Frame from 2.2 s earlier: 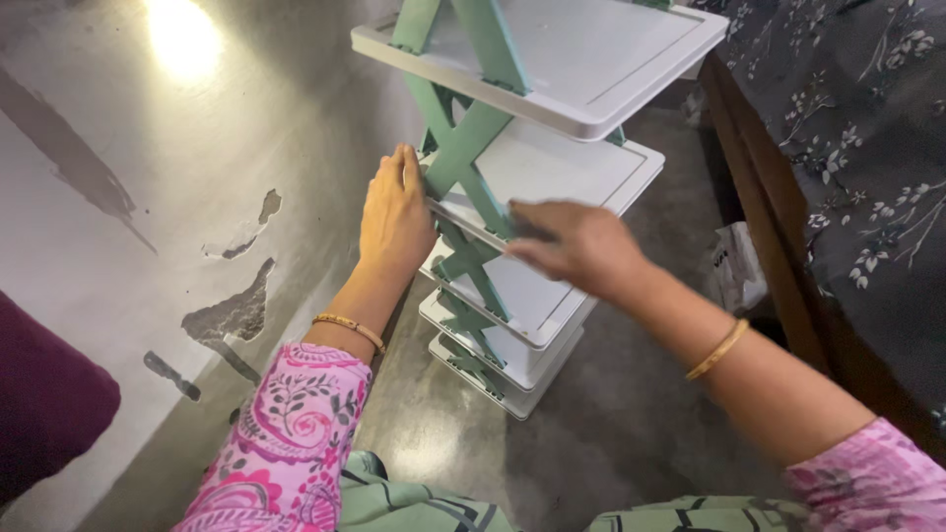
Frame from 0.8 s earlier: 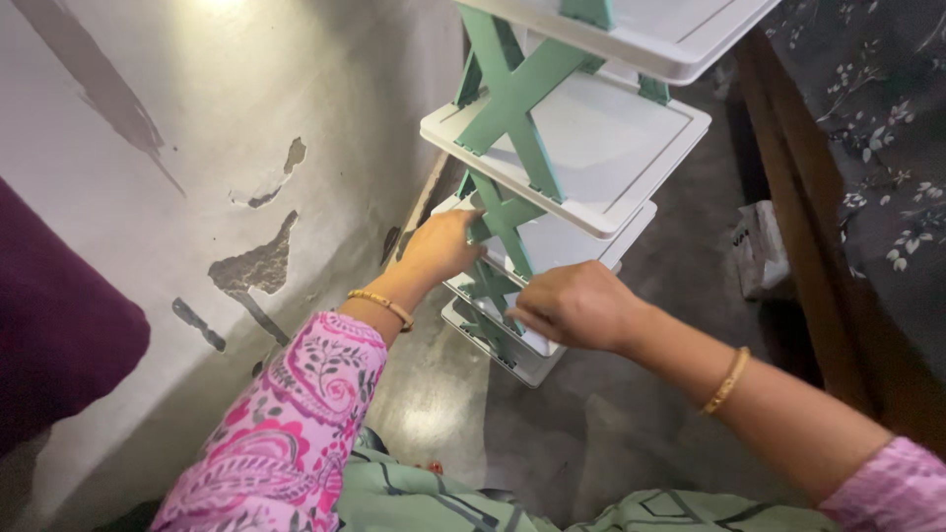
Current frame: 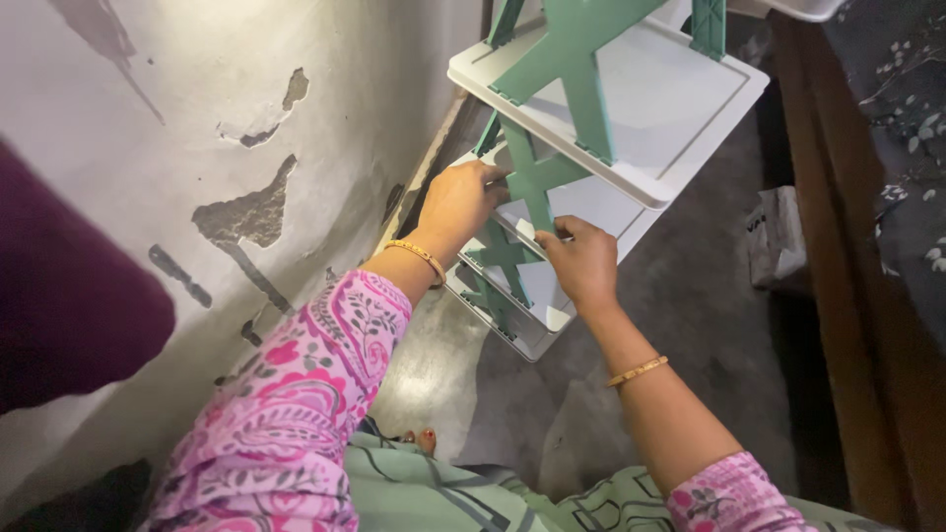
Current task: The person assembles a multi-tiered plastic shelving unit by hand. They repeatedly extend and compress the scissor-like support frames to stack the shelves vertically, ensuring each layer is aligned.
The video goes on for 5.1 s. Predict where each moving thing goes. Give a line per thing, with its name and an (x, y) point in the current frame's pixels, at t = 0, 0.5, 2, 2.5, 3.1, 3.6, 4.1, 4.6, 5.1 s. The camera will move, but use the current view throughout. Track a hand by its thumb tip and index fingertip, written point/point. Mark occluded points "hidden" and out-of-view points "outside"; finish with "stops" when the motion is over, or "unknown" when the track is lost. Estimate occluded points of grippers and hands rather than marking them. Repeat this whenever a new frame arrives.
white and green plastic shelving unit: (576, 155) (581, 181) (587, 217) (591, 229) (596, 226) (606, 217) (578, 227) (572, 249) (585, 224)
left hand: (504, 193)/(506, 173) (483, 259)/(471, 246) (512, 295)/(517, 268) (518, 319)/(516, 306) (514, 334)/(516, 313) (520, 326)/(525, 304) (544, 279)/(542, 259) (544, 278)/(540, 273) (550, 288)/(543, 271)
right hand: (539, 234)/(551, 226) (656, 282)/(646, 286) (590, 291)/(596, 281) (563, 331)/(567, 320) (554, 326)/(562, 323) (556, 325)/(566, 315) (573, 280)/(585, 271) (571, 288)/(579, 290) (577, 284)/(588, 270)

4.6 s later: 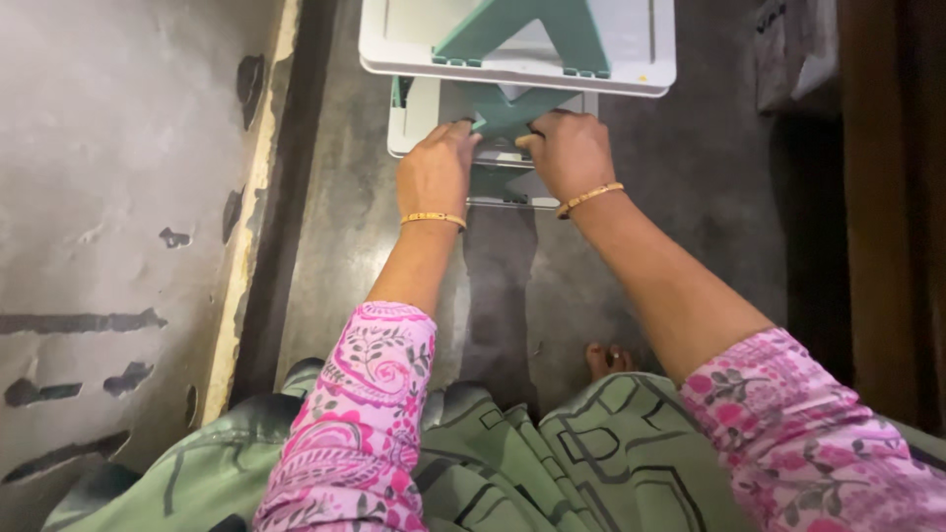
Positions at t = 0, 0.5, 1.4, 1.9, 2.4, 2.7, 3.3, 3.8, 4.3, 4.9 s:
white and green plastic shelving unit: (510, 74) (520, 22) outside outside outside outside outside outside outside outside
left hand: (475, 136)/(467, 129) (486, 153)/(470, 127) (484, 12)/outside outside outside outside outside outside outside outside
right hand: (520, 141)/(533, 140) (526, 136)/(540, 108) (582, 22)/outside outside outside outside outside outside outside outside

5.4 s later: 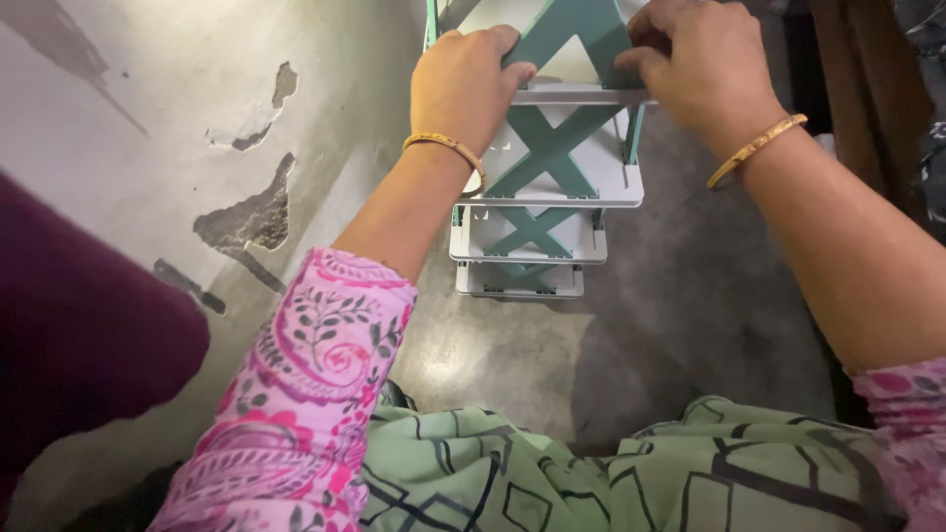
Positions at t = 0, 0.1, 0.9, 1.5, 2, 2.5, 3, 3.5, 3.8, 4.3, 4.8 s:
white and green plastic shelving unit: (544, 140) (549, 132) (562, 99) (554, 100) (555, 77) (568, 106) (563, 122) (558, 135) (550, 144) (552, 164) (552, 186)
left hand: (530, 73)/(506, 63) (536, 66)/(513, 52) (468, 25)/outside (466, 53)/(425, 16) (611, 100)/(591, 85) (482, 46)/(474, 1) (512, 68)/(505, 42) (499, 101)/(473, 64) (507, 165)/(505, 141) (515, 169)/(509, 151) (519, 180)/(500, 146)
right hand: (627, 60)/(639, 42) (633, 52)/(644, 30) (620, 81)/(639, 47) (651, 66)/(656, 41) outside (566, 55)/(574, 39) (615, 80)/(632, 57) (610, 115)/(625, 52) (558, 184)/(563, 169) (564, 196)/(576, 183) (573, 200)/(579, 182)

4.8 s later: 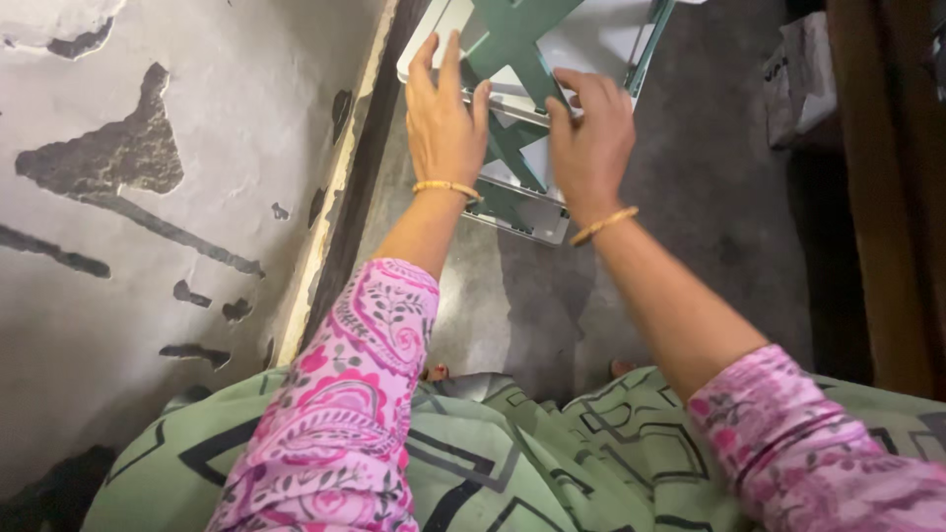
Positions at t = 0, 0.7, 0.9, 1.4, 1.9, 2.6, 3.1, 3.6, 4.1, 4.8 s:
white and green plastic shelving unit: (525, 89) (525, 93) (522, 89) (525, 97) (526, 107) (523, 131) (522, 111) (540, 11) outside outside
left hand: (481, 84)/(452, 36) (473, 158)/(479, 154) (477, 159)/(479, 156) (481, 173)/(479, 143) (475, 211)/(463, 190) (479, 244)/(472, 217) (493, 238)/(469, 207) (518, 59)/(524, 29) unknown
right hand: (551, 108)/(559, 82) (524, 175)/(532, 170) (524, 173)/(530, 169) (524, 182)/(530, 172) (531, 233)/(538, 215) (506, 235)/(516, 233) (501, 239)/(505, 223) (532, 85)/(520, 65) unknown

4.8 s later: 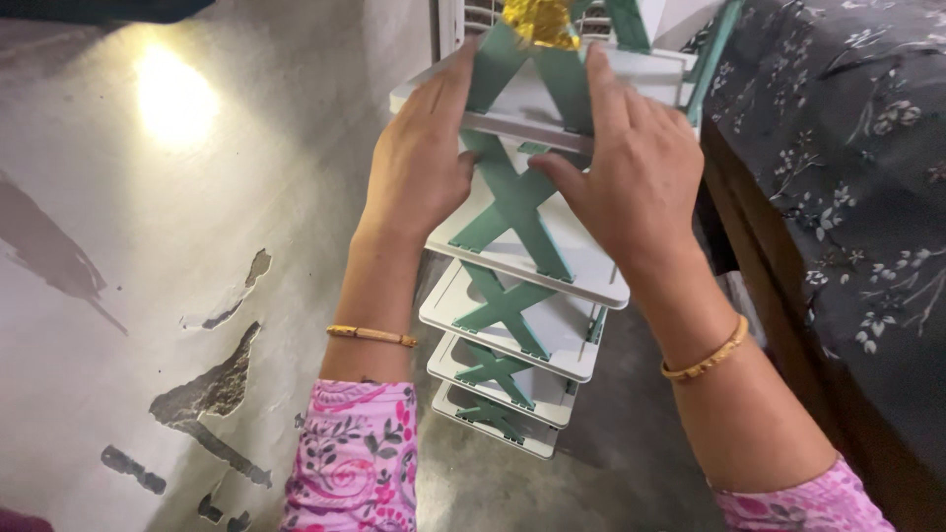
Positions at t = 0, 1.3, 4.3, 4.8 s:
white and green plastic shelving unit: (525, 236) (502, 277) (521, 301) (521, 304)
left hand: (472, 156)/(469, 40) (582, 221)/(506, 110) (489, 182)/(497, 167) (551, 195)/(533, 175)
right hand: (538, 165)/(601, 41) (617, 157)/(595, 116) (619, 197)/(635, 164) unknown

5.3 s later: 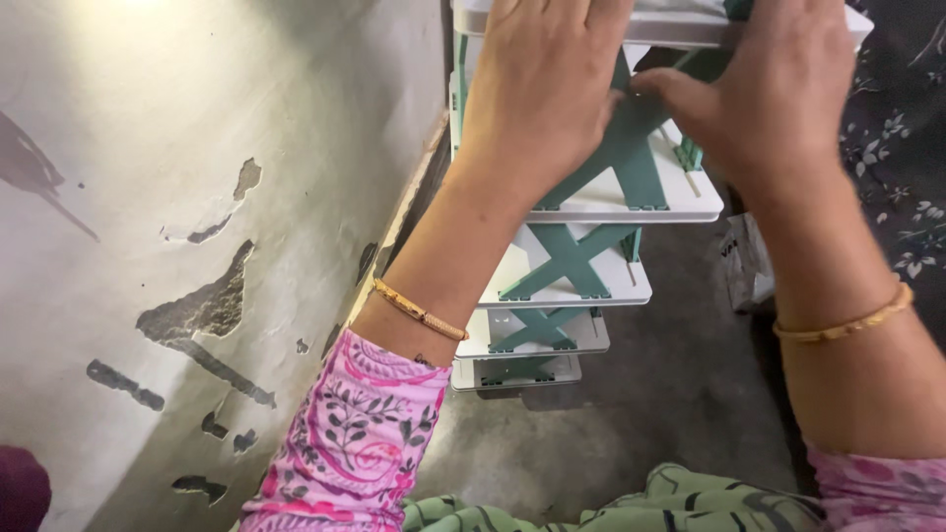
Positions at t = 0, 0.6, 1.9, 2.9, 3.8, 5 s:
white and green plastic shelving unit: (569, 222) (600, 200) (577, 217) (569, 237) (563, 249) (555, 257)
left hand: (611, 86)/outside (646, 55)/outside (572, 222)/(549, 148) (541, 313)/(522, 252) (543, 294)/(531, 250) (513, 353)/(507, 322)
right hand: (671, 83)/outside (672, 48)/outside (605, 216)/(655, 155) (572, 306)/(607, 253) (566, 296)/(606, 257) (539, 351)/(567, 317)

